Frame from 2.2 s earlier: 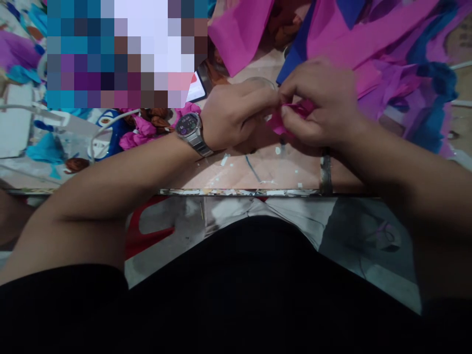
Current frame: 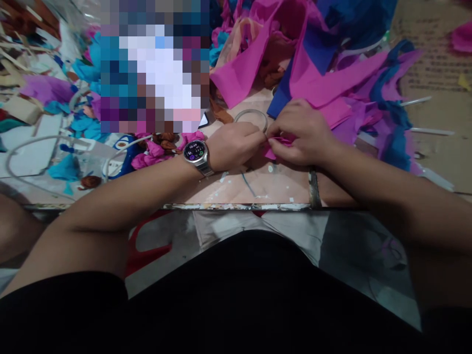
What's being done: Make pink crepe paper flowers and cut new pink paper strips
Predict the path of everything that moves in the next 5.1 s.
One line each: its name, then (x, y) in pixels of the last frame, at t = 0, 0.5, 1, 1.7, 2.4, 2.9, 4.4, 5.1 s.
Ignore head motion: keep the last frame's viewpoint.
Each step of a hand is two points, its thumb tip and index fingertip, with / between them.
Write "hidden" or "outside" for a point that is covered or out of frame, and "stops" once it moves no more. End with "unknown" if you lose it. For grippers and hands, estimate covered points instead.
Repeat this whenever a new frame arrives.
left hand: (262, 146)/(259, 148) (265, 143)/(262, 144) (279, 133)/(265, 152) (263, 136)/(265, 135) (266, 135)/(265, 135) (270, 129)/(261, 131) (271, 127)/(264, 135) (269, 129)/(265, 131)
right hand: (270, 142)/(269, 142) (266, 142)/(271, 141) (268, 143)/(267, 140) (269, 134)/(271, 137) (266, 133)/(269, 136) (264, 135)/(266, 137) (264, 134)/(265, 131) (266, 130)/(269, 128)

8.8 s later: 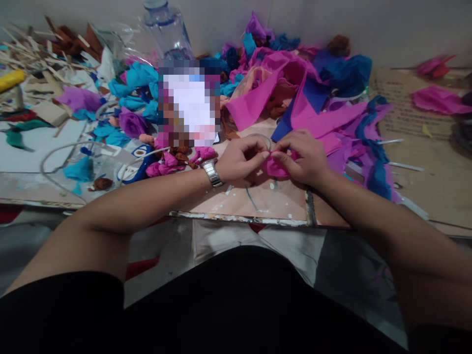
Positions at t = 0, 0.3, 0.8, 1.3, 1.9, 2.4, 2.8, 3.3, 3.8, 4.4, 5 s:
left hand: (275, 155)/(265, 158) (276, 160)/(269, 158) (274, 157)/(267, 162) (271, 155)/(268, 159) (263, 163)/(267, 162) (274, 157)/(270, 156) (276, 163)/(270, 158) (274, 157)/(268, 156) (272, 155)/(268, 154) (272, 155)/(269, 153) (270, 162)/(267, 160)
right hand: (271, 155)/(274, 155) (273, 156)/(274, 156) (273, 159)/(274, 161) (274, 158)/(274, 162) (271, 158)/(272, 163) (271, 158)/(275, 162) (269, 158)/(275, 161) (271, 158)/(271, 161) (271, 158)/(269, 159) (270, 156)/(270, 159) (269, 162)/(271, 165)

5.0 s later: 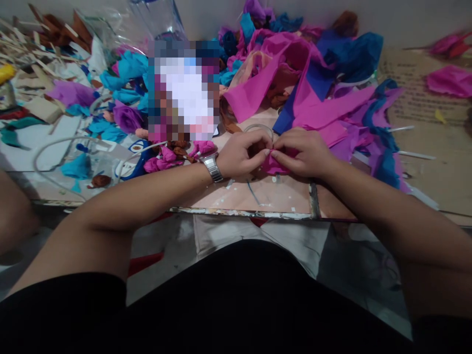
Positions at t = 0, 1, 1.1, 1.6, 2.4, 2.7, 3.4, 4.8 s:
left hand: (272, 154)/(268, 152) (274, 161)/(272, 158) (275, 166)/(274, 164) (273, 164)/(273, 162) (273, 164)/(276, 161) (274, 164)/(276, 161) (270, 162)/(274, 162) (270, 160)/(275, 160)
right hand: (271, 154)/(273, 158) (268, 160)/(273, 164) (267, 164)/(273, 165) (268, 163)/(273, 164) (269, 161)/(271, 162) (267, 161)/(272, 163) stops

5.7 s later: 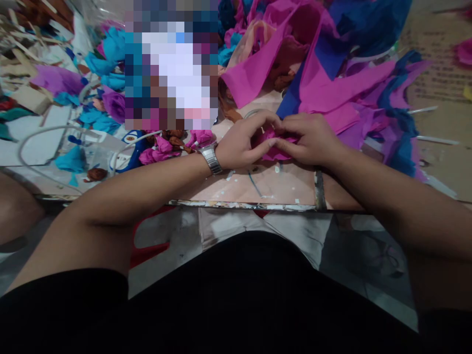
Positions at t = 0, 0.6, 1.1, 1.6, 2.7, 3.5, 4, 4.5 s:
small pink crepe paper piece: (277, 149) (281, 142) (283, 141) (284, 139) (286, 134) (283, 133) (285, 140) (282, 142)
left hand: (278, 145)/(282, 130) (276, 134)/(271, 129) (279, 126)/(270, 125) (276, 126)/(267, 123) (279, 130)/(278, 133) (273, 122)/(270, 120) (281, 133)/(273, 131) (281, 131)/(271, 131)
right hand: (270, 144)/(277, 143) (274, 136)/(274, 135) (274, 136)/(274, 132) (277, 135)/(275, 133) (281, 129)/(279, 126) (282, 127)/(279, 123) (274, 134)/(275, 133) (275, 133)/(275, 132)

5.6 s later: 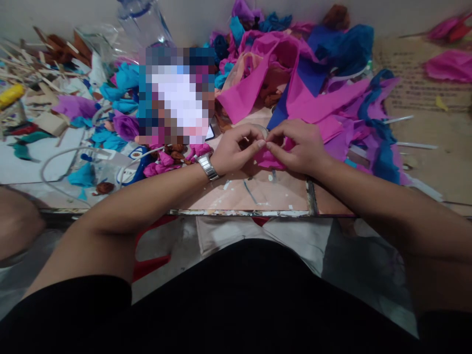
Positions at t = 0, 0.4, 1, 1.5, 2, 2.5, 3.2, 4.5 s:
left hand: (269, 144)/(262, 145) (267, 142)/(261, 146) (261, 135)/(261, 141) (268, 146)/(263, 146) (267, 141)/(261, 146) (268, 143)/(264, 145) (264, 139)/(258, 145) (268, 140)/(264, 142)
right hand: (265, 145)/(266, 145) (264, 146)/(263, 143) (273, 137)/(272, 136) (265, 145)/(266, 144) (265, 146)/(263, 142) (266, 146)/(261, 145) (262, 145)/(260, 143) (264, 142)/(268, 143)

